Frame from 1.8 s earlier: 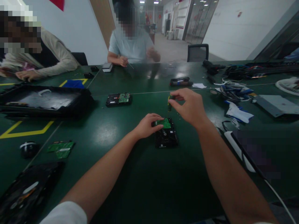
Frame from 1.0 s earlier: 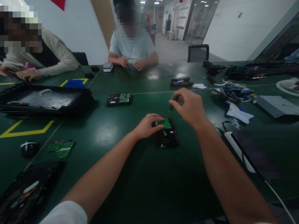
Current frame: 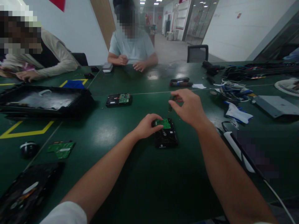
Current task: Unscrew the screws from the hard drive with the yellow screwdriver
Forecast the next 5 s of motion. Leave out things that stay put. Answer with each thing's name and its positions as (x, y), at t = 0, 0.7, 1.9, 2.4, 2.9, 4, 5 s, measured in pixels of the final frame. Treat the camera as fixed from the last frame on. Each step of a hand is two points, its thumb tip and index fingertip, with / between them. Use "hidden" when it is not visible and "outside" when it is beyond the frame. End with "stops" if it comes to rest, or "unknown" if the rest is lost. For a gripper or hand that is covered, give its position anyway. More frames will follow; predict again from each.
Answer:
left hand: (162, 127)/(163, 120) (162, 126)/(158, 126) stops

